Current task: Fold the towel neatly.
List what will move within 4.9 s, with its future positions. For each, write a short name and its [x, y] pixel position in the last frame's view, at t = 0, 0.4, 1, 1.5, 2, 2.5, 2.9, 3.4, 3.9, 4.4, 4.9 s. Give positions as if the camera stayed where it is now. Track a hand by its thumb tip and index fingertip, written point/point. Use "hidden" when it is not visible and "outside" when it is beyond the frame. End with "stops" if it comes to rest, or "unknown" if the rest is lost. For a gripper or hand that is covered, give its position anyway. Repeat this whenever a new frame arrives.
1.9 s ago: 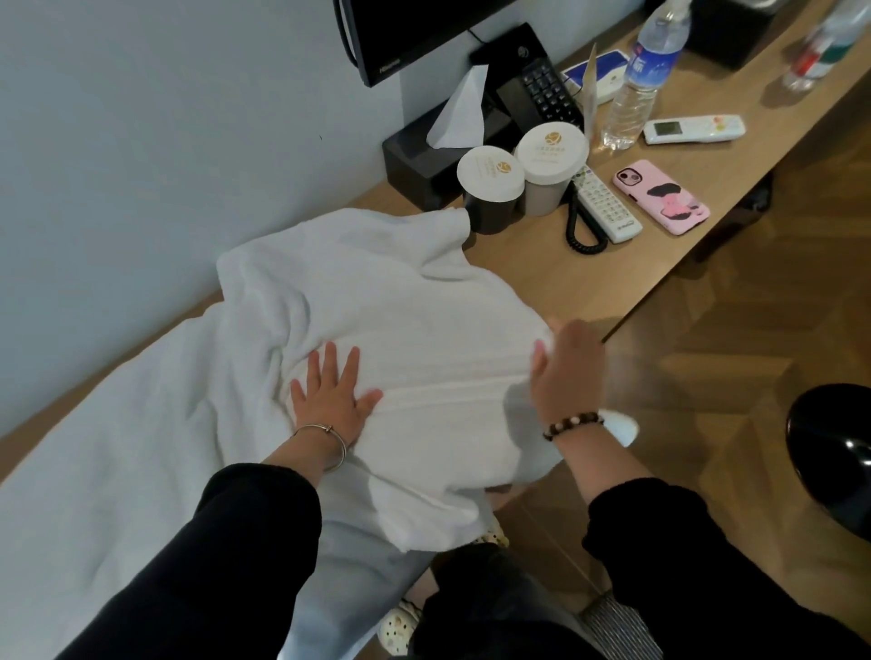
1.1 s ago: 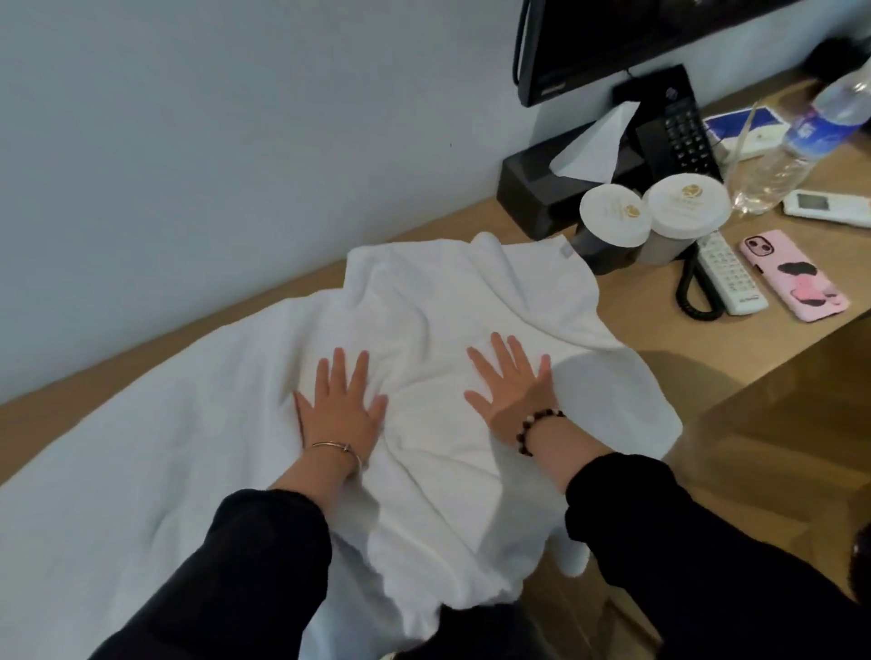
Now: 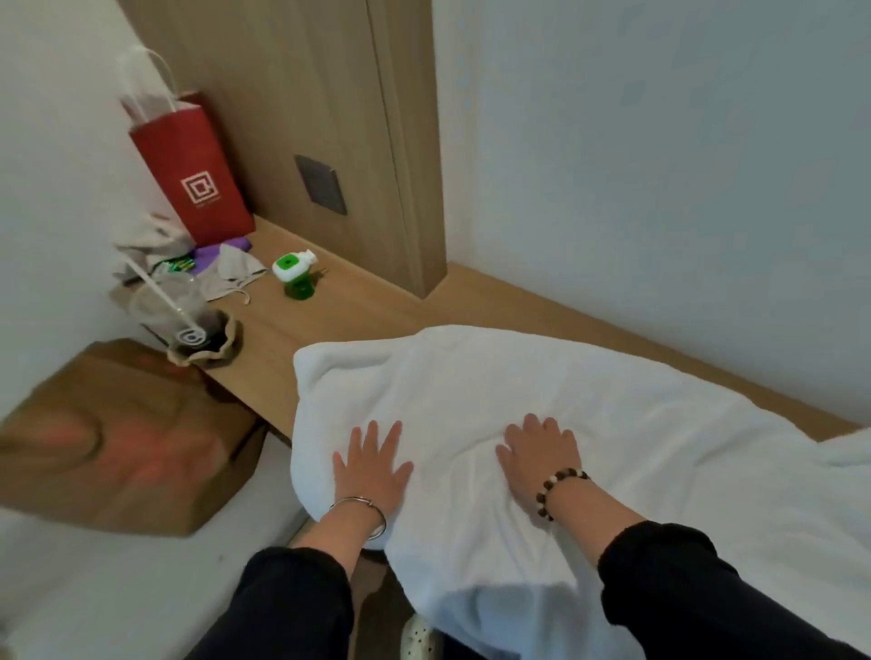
white towel: [599, 476] [528, 448] [480, 416] [488, 428] [433, 409] [404, 386] [486, 414] [551, 453] [686, 504] [707, 516] [676, 512]
left hand: [405, 454]/[392, 416] [331, 388]/[288, 365] [352, 278]/[357, 277] [371, 386]/[355, 374] [323, 343]/[331, 352] [298, 258]/[297, 279] [367, 295]/[348, 312] [477, 281]/[487, 299] [668, 308]/[677, 328] [706, 359]/[692, 383] [711, 439]/[708, 454]
right hand: [502, 443]/[510, 430] [422, 434]/[436, 386] [452, 404]/[473, 363] [445, 302]/[457, 287] [429, 320]/[400, 324] [412, 256]/[418, 230] [454, 440]/[463, 395] [540, 368]/[526, 360] [625, 441]/[606, 421] [670, 472]/[693, 431] outside/[856, 476]

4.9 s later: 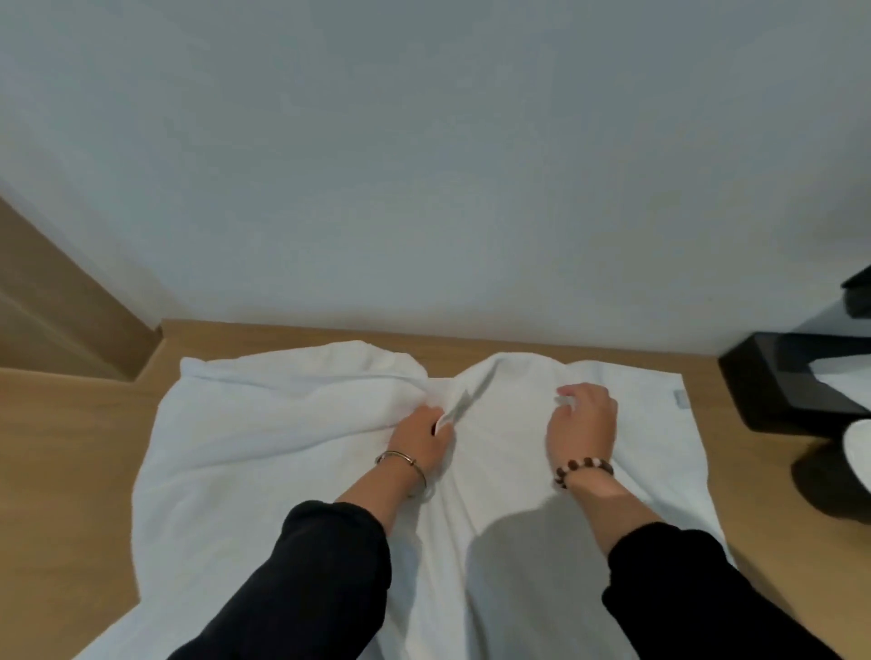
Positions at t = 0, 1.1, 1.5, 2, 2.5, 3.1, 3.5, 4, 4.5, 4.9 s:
white towel: [435, 504] [433, 516] [411, 456] [351, 474] [316, 495] [296, 523] [288, 556] [277, 587] [285, 561] [278, 553]
left hand: [446, 416]/[443, 436] [450, 388]/[439, 418] [379, 102]/[358, 128] [342, 248]/[303, 274] [320, 312]/[295, 328] [301, 333]/[298, 347] [284, 368]/[298, 384] [273, 406]/[232, 412] [229, 386]/[227, 382] [259, 355]/[227, 368]
right hand: [571, 412]/[556, 398] [529, 384]/[559, 398] [472, 138]/[477, 176] [419, 257]/[421, 286] [353, 299]/[350, 284] [327, 327]/[311, 325] [321, 361]/[309, 352] [287, 388]/[287, 372] [293, 368]/[312, 376] [289, 344]/[312, 346]

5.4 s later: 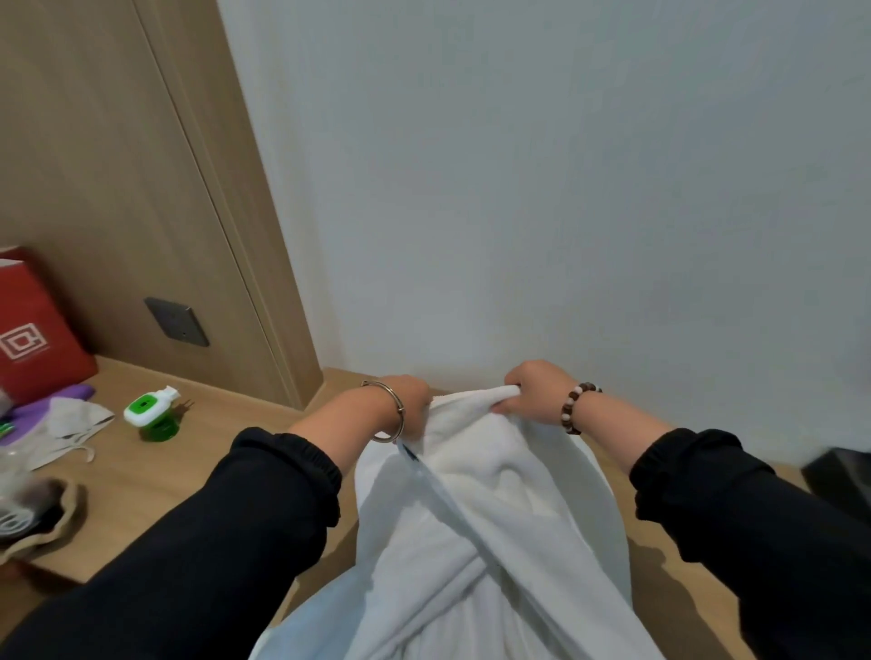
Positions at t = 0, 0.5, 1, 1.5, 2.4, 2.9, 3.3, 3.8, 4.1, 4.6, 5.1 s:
white towel: [476, 544] [481, 551] [479, 576] outside outside outside outside outside outside [387, 508] [387, 515]
left hand: [419, 428]/[416, 423] [454, 393]/[454, 396] [402, 442]/[409, 455] [235, 557]/[248, 550] [127, 602]/[146, 595] [229, 659]/[243, 627] [113, 641]/[128, 637] [196, 579]/[176, 563] [175, 466]/[182, 466] [306, 297]/[305, 299] [414, 450]/[410, 421]
right hand: [495, 405]/[523, 406] [511, 431]/[525, 415] [518, 462]/[513, 448] outside/[390, 654] [228, 655]/outside outside outside outside [438, 606]/[437, 618] [499, 362]/[498, 376] [454, 409]/[471, 408]

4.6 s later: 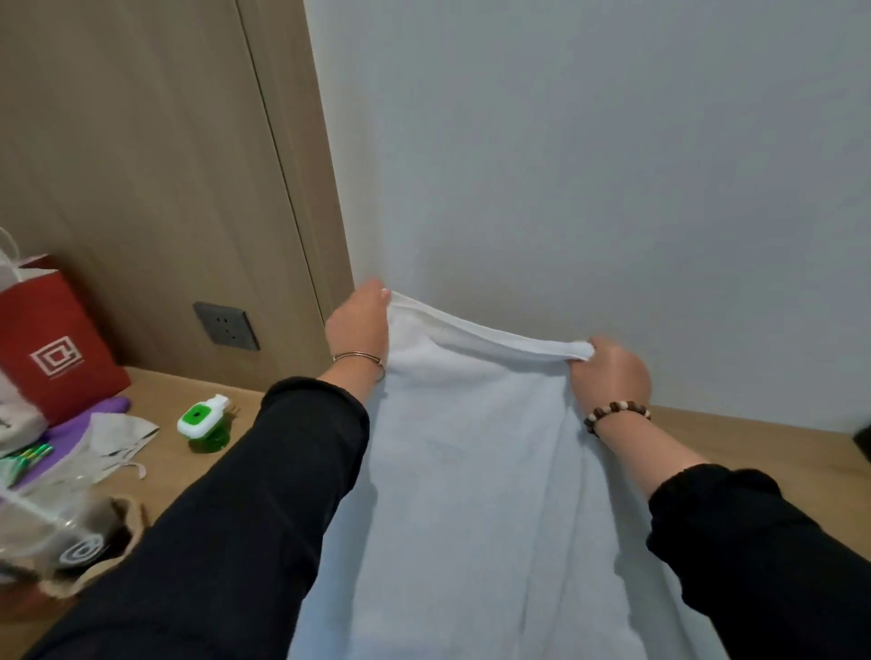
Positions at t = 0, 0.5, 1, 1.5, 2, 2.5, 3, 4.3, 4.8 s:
white towel: [490, 504] [459, 509] [479, 545] [484, 545] [516, 549] [510, 553] [528, 560] [542, 559] [570, 535]
left hand: [382, 293]/[378, 295] [477, 443]/[467, 414] [471, 441]/[465, 416] [523, 492]/[513, 461] [524, 497]/[515, 461] [524, 500]/[510, 464] [516, 505]/[518, 464] [575, 482]/[575, 469] [669, 506]/[664, 463]
right hand: [586, 349]/[585, 363] [512, 399]/[527, 397] [578, 485]/[587, 482] [622, 538]/[624, 534] [696, 486]/[747, 473] [721, 534]/[733, 538] [763, 533]/[777, 559] [674, 510]/[663, 482] [764, 457]/[778, 445]

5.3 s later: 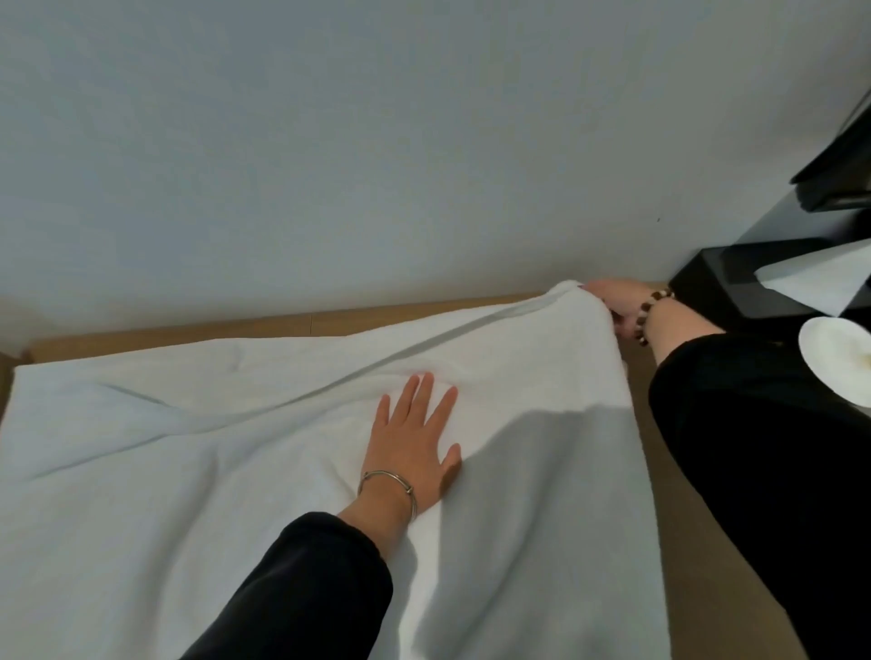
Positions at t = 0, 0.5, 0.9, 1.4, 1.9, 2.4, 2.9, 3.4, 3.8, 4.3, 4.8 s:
white towel: [347, 497] [346, 494] [344, 501] [329, 491] [315, 491] [315, 480] [326, 472] [324, 465] [331, 465] [334, 464] [349, 465]
left hand: [457, 434]/[451, 379] [456, 435]/[454, 379] [456, 437]/[453, 378] [454, 439]/[451, 378] [369, 395]/[387, 373] [308, 368]/[306, 350] [300, 351]/[309, 344] [284, 335]/[284, 329] [307, 330]/[301, 314] [204, 370]/[187, 375] [317, 384]/[317, 351]
right hand: [565, 294]/[571, 302] [603, 283]/[603, 304] [597, 322]/[587, 314] [606, 286]/[593, 298] [497, 320]/[486, 300] [428, 321]/[420, 335] [439, 344]/[430, 337] [429, 345]/[434, 339] [420, 309]/[429, 310] [390, 337]/[402, 344] [374, 367]/[383, 350]

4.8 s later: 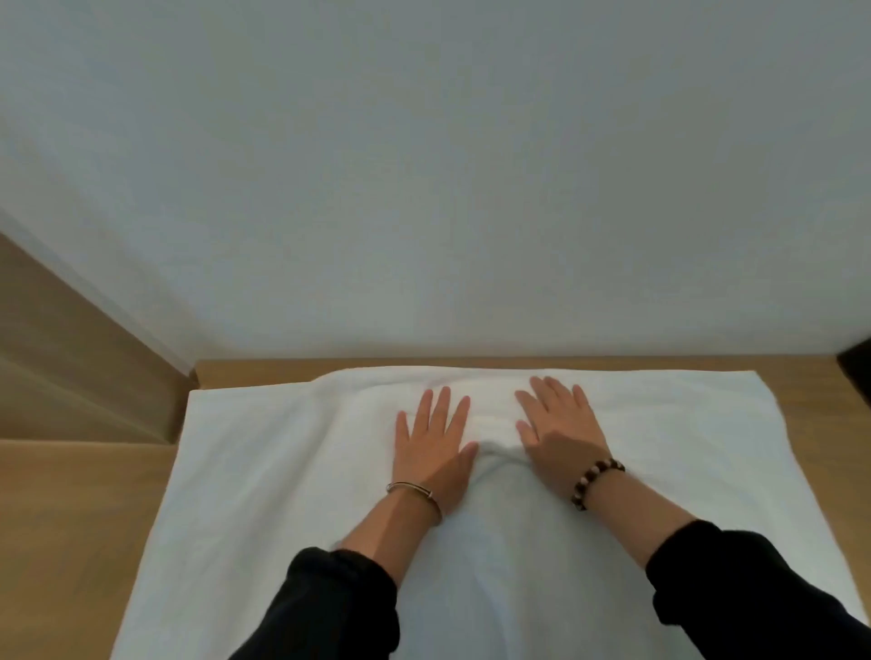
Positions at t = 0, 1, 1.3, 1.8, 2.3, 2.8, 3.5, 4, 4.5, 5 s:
white towel: [476, 517] [486, 573] [486, 573] [486, 573] [495, 606] [483, 638] outside outside outside outside
left hand: [471, 435]/[462, 398] [469, 604]/[471, 565] outside outside outside outside outside outside outside outside
right hand: [527, 422]/[525, 402] [557, 547]/[566, 481] outside/[558, 598] outside outside outside outside outside outside/[478, 651] outside

